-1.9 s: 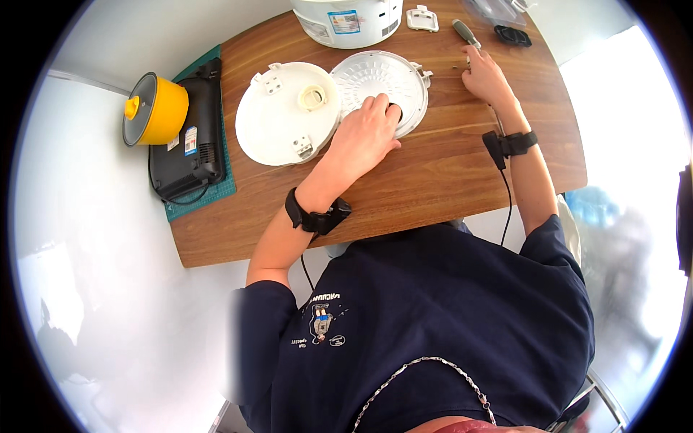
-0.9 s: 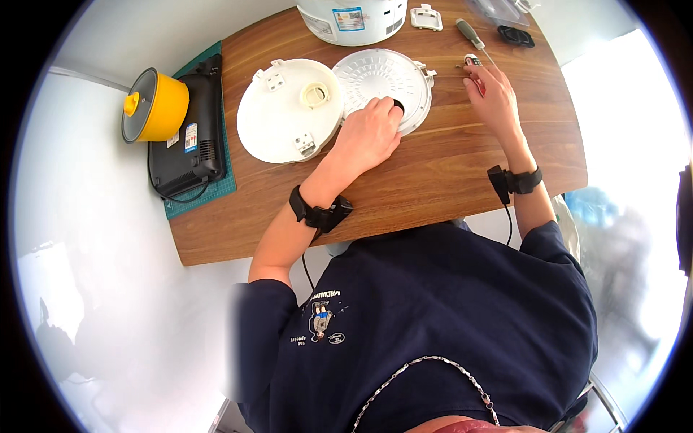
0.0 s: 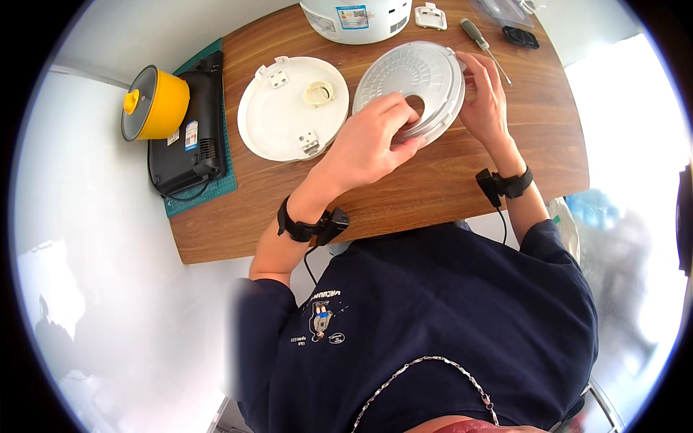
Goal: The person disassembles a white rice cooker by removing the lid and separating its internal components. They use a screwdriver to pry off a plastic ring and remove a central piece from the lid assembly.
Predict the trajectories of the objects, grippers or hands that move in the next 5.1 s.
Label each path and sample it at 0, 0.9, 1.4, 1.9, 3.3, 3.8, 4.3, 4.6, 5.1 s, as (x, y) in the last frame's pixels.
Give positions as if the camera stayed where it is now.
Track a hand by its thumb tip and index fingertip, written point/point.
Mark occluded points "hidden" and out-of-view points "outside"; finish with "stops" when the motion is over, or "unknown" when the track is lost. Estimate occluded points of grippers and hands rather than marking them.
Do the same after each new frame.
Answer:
round metal inner lid plate: (407, 90) (420, 96) (422, 96) (420, 105) (420, 105) (437, 82) (491, 48) (475, 44) (367, 52)
white plastic ring: (412, 95) (513, 84) (474, 79) (450, 62) (257, 73) (360, 132) (420, 151) (430, 132) (429, 132)
left hand: (419, 142)/(410, 126) (380, 88)/(402, 91) (396, 116)/(397, 98) (401, 144)/(394, 104) (204, 113)/(209, 98) (288, 117)/(298, 99) (382, 131)/(378, 117) (401, 133)/(381, 100) (395, 153)/(386, 122)
right hand: (455, 87)/(456, 54) (565, 69)/(558, 57) (521, 56)/(517, 47) (490, 47)/(487, 45) (403, 111)/(408, 94) (451, 117)/(449, 112) (548, 51)/(547, 47) (548, 40)/(543, 35) (445, 25)/(440, 21)

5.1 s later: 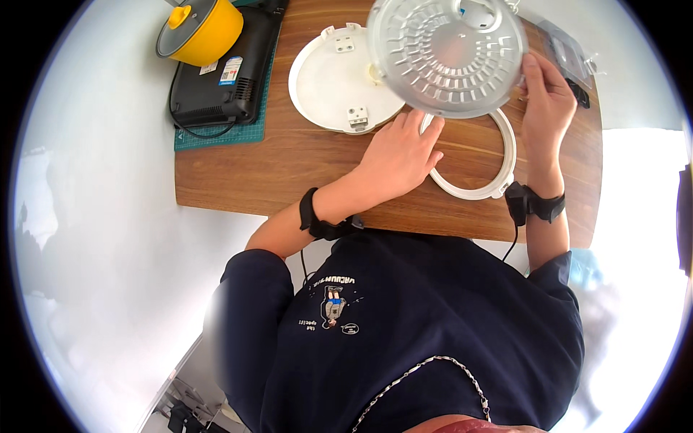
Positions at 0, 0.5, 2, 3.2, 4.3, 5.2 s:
round metal inner lid plate: (447, 51) (363, 60) (354, 80) (356, 78) (359, 82) (362, 83)
white rice cooker lid: (348, 80) (348, 80) (352, 79) (357, 80) (362, 84) (363, 83)
left hand: (436, 154)/(438, 122) (272, 50)/(272, 47) (323, 75)/(314, 57) (324, 72)/(316, 57) (324, 70)/(320, 58) (329, 76)/(324, 63)
right hand: (528, 58)/(522, 52) (423, 41)/(420, 45) (398, 71)/(395, 61) (376, 110)/(377, 99) (385, 113)/(384, 97) (406, 89)/(408, 63)

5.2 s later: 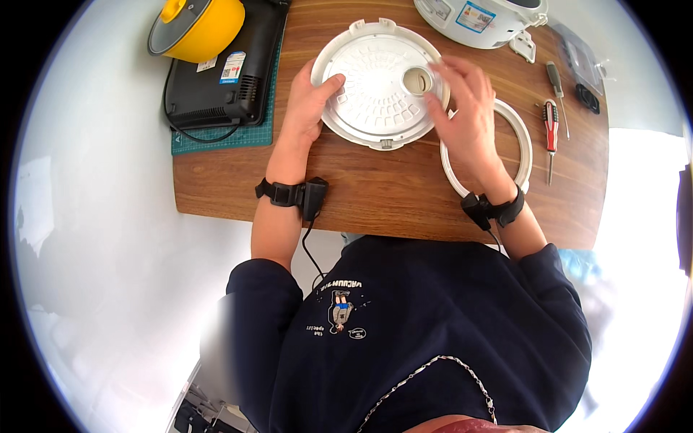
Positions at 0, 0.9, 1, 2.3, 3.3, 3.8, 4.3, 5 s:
round metal inner lid plate: (380, 84) (386, 70) (386, 70) (382, 80) (385, 82) (385, 81) (396, 78) (442, 16)
white rice cooker lid: (380, 84) (394, 76) (395, 77) (398, 81) (421, 100) stops
cream rubber steam vent seal: hidden hidden hidden hidden (570, 17) (541, 17) (492, 17) (531, 24)
left hand: (343, 75)/(336, 60) (355, 71)/(340, 49) (354, 71)/(340, 50) (347, 74)/(337, 59) (413, 106)/(417, 84) (428, 105)/(412, 87) (431, 94)/(414, 81) (344, 11)/outside
right hand: (429, 96)/(435, 68) (430, 87)/(438, 65) (430, 87)/(438, 65) (541, 24)/(543, 13) (565, 22)/(571, 24) (546, 35)/(543, 23) (499, 34)/(497, 22) (529, 52)/(524, 27)

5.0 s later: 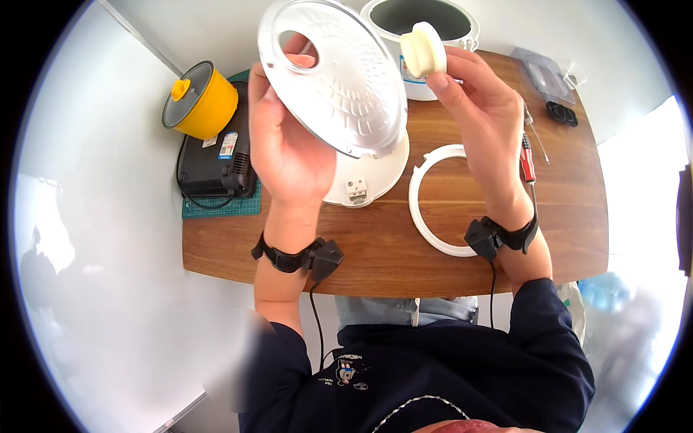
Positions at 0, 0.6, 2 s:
round metal inner lid plate: (334, 78) (400, 110) (376, 91)
cream rubber steam vent seal: (423, 51) (393, 80) (383, 74)
left hand: (259, 97)/(300, 52) (319, 106)/(373, 66) (393, 92)/(375, 52)
right hand: (428, 77)/(423, 57) (406, 109)/(400, 86) (405, 120)/(409, 54)

